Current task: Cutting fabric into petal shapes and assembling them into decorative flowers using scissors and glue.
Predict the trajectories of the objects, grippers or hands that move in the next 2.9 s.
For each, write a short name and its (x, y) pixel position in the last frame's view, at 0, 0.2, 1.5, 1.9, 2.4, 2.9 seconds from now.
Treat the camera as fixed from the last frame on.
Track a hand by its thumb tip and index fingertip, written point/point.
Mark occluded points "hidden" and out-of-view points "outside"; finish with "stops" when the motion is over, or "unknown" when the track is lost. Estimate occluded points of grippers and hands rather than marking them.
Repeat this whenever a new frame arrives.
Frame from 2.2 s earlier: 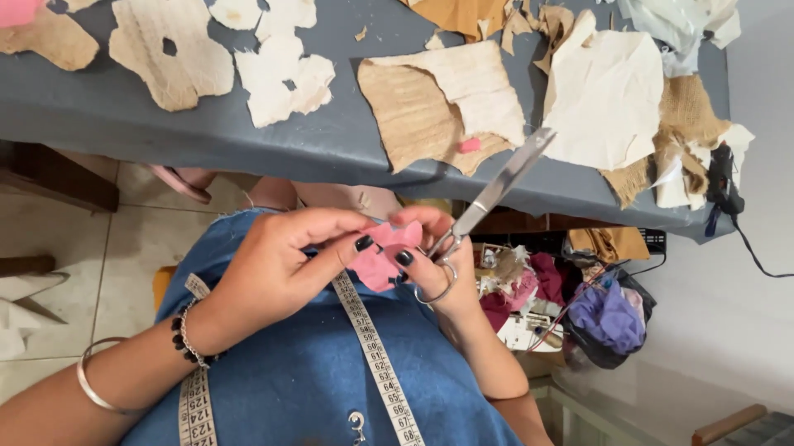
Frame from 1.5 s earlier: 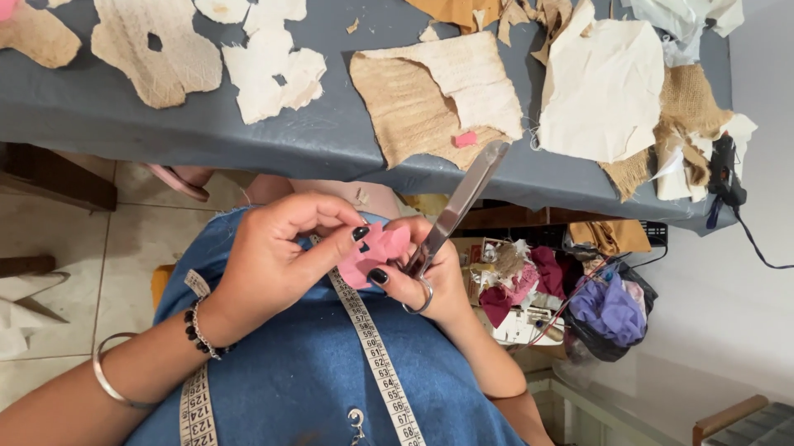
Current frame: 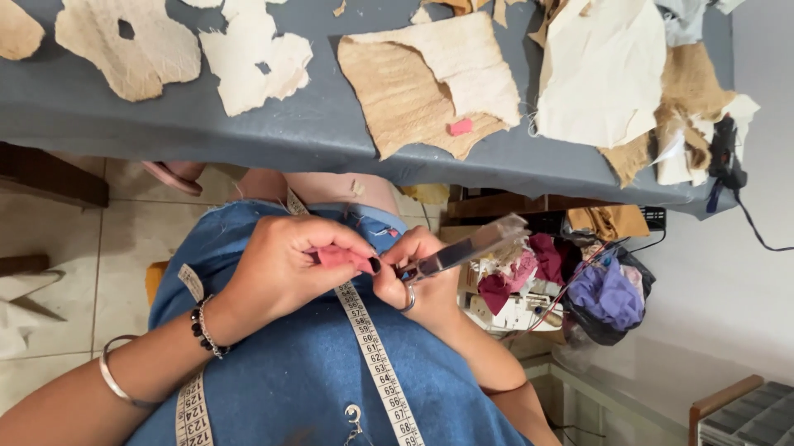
metal scissors: (449, 256) (464, 225) (453, 73) stops
small pink fabric flower: (344, 259) (337, 261) (355, 239) (358, 238) (355, 235) (357, 248)
left hand: (356, 265)/(371, 252) (348, 266)/(365, 247) (337, 228)/(349, 215) (337, 226)/(355, 218) (336, 229)/(346, 208) (345, 235)/(355, 238)
right hand: (368, 263)/(386, 258) (386, 256)/(399, 254) (376, 224)/(372, 218) (370, 228)/(369, 223) (365, 226)/(374, 204) (357, 237)/(354, 232)

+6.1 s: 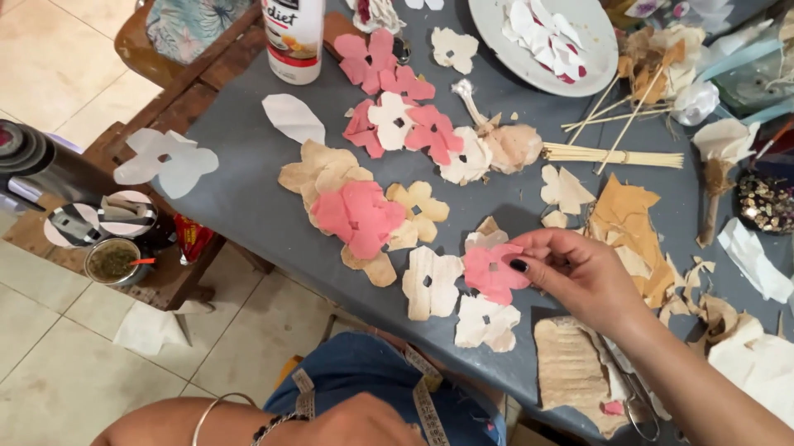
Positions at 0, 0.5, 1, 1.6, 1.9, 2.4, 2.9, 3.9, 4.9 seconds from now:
small pink fabric flower: (494, 269) (500, 260) (508, 250) (508, 250) (508, 250) hidden hidden (493, 264) (494, 265)
beige fabric flower: (323, 171) (340, 166) (356, 178) (410, 202) (343, 187) (378, 248) (381, 256) (384, 235) (353, 240)
stack of large pink fabric flowers: (357, 217) (357, 217) (357, 217) (357, 217) (357, 217) (357, 217) (363, 211) (313, 172) (313, 172)
white fabric flower: (466, 156) (466, 156) (466, 156) (466, 156) (466, 156) (466, 156) (466, 156) (466, 156) (489, 148)
left hand: outside (330, 179)/(311, 182) (314, 167)/(322, 176) (371, 187)/(387, 169) (323, 170)/(332, 153) (351, 217)/(353, 219) (366, 253)/(368, 213) (359, 299)/(390, 273) (418, 205)/(444, 142)
right hand: (523, 265)/(508, 251) (457, 295)/(441, 246) (397, 327)/(382, 255) (427, 279)/(421, 237) (464, 270)/(461, 237) (459, 270)/(459, 244) (462, 278)/(460, 250) (512, 289)/(504, 261) (530, 171)/(521, 168)

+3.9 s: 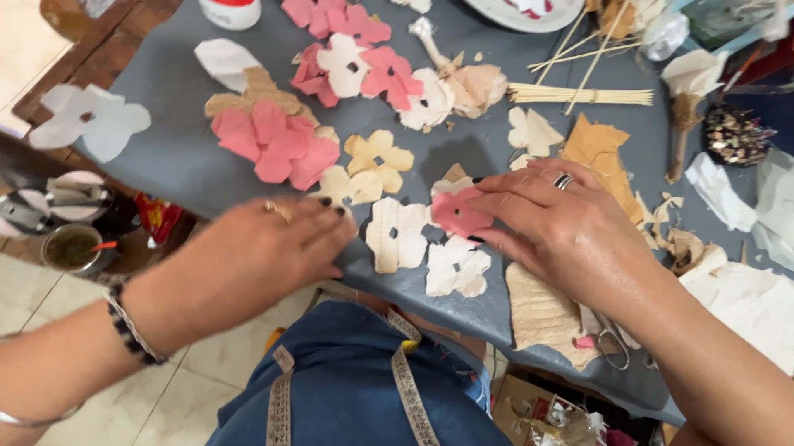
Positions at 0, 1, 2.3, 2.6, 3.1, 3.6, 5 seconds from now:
beige fabric flower: (342, 190) (310, 197) (310, 197) (310, 197) (310, 197) (310, 197) hidden
white fabric flower: (426, 100) (442, 82) (409, 179) (399, 366) (407, 412) (452, 410) (443, 414)
left hand: (322, 259)/(352, 230) (373, 153)/(393, 80) (402, 202)/(423, 199) (391, 348)/(411, 349) (414, 397)/(419, 396) (446, 411)/(448, 405) (441, 402)/(450, 398)
right hand: (478, 233)/(468, 205) (486, 104)/(475, 100) (437, 214)/(420, 220) (424, 377)/(420, 370) (408, 443)/(419, 420) (459, 429)/(466, 430) (462, 401)/(466, 399)

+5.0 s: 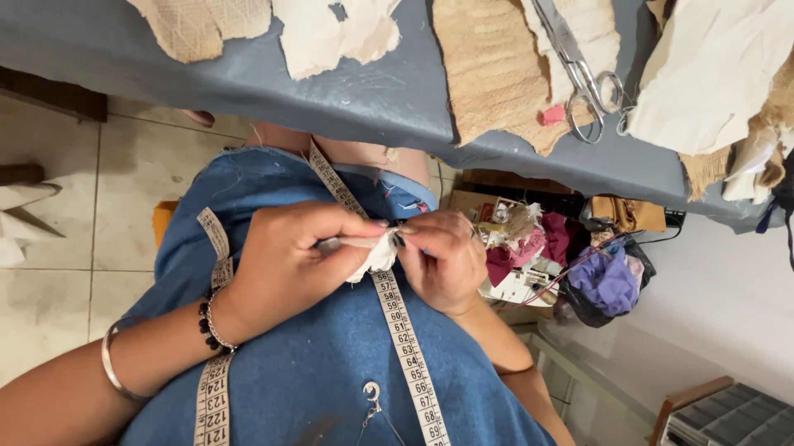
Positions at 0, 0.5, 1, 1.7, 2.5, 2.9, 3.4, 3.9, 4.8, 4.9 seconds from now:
white fabric flower: (375, 251) (362, 240) (359, 250) (363, 255) (364, 229) (367, 250) (356, 262) (365, 262) stops
left hand: (367, 239)/(378, 232) (367, 228)/(371, 209) (362, 246)/(385, 231) (366, 244)/(376, 235) (361, 227)/(368, 212) (372, 248)/(388, 222) (371, 256)/(383, 253) (365, 252)/(377, 246) stops
right hand: (397, 231)/(402, 227) (386, 251)/(387, 240) (398, 260)/(388, 259) (386, 274)/(382, 261) (380, 268)/(381, 245) (389, 267)/(390, 255) (385, 281)/(382, 268) (399, 264)/(396, 255) (379, 268)/(381, 261) (380, 269)/(387, 259)

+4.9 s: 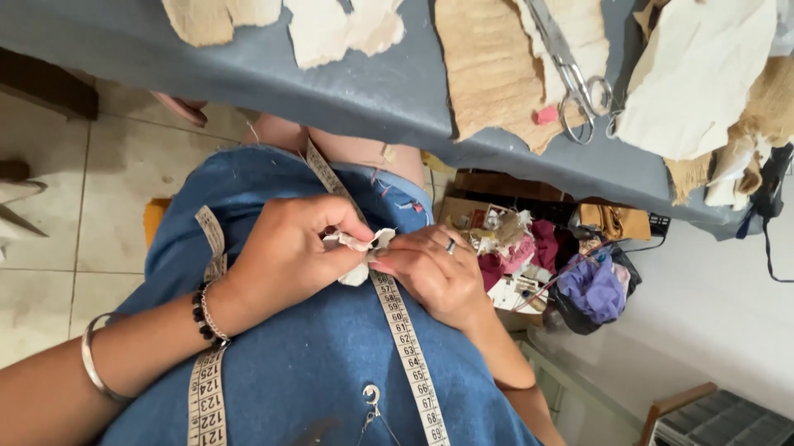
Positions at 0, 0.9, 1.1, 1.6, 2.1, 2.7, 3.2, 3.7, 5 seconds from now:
white fabric flower: (360, 253) (363, 250) (365, 246) (372, 246) (379, 255) outside outside stops
left hand: (359, 244)/(367, 240) (361, 247)/(372, 240) (359, 247)/(370, 233) (361, 234)/(380, 216) (381, 253)/(383, 255) outside outside outside outside
right hand: (375, 262)/(383, 253) (378, 276)/(381, 260) (375, 266)/(378, 262) (408, 267)/(414, 217) (400, 256)/(405, 239) (620, 96)/(627, 65) outside outside outside

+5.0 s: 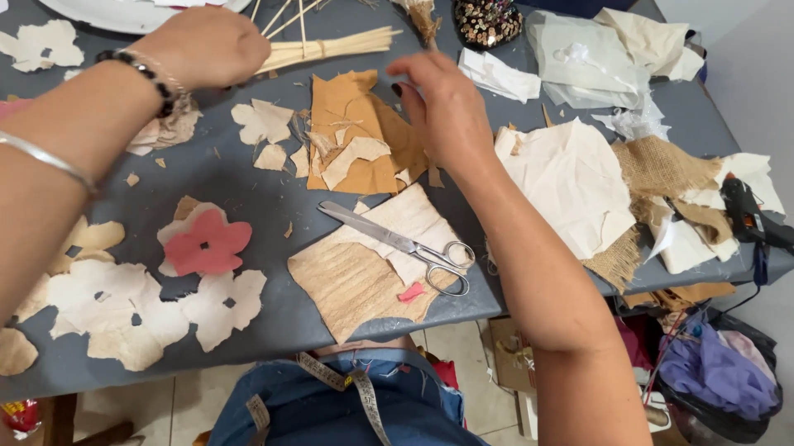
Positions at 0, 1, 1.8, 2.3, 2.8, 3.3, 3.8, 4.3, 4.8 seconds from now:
bundle of wooden skewers: (320, 48) (317, 23) (298, 75) (298, 75) hidden hidden hidden hidden hidden
single wooden skewer: hidden (410, 28) (391, 68) (321, 154) hidden hidden hidden hidden hidden
small cream fabric petal piece: (262, 121) (262, 121) (277, 130) (259, 197) outside (314, 407) (307, 417) (311, 424) outside
left hand: (256, 43)/(235, 65) (223, 47)/(179, 56) (244, 111)/(289, 115) (257, 216)/(258, 192) outside (294, 436)/(295, 405) outside/(285, 403) (300, 439)/(298, 399) outside/(330, 400)
right hand: (411, 86)/(391, 72) (512, 24)/(499, 19) (446, 102)/(435, 109) (377, 145)/(361, 120) (340, 426)/(349, 417) (327, 412)/(327, 409) (317, 429)/(316, 420) (322, 434)/(336, 410) (336, 437)/(346, 432)

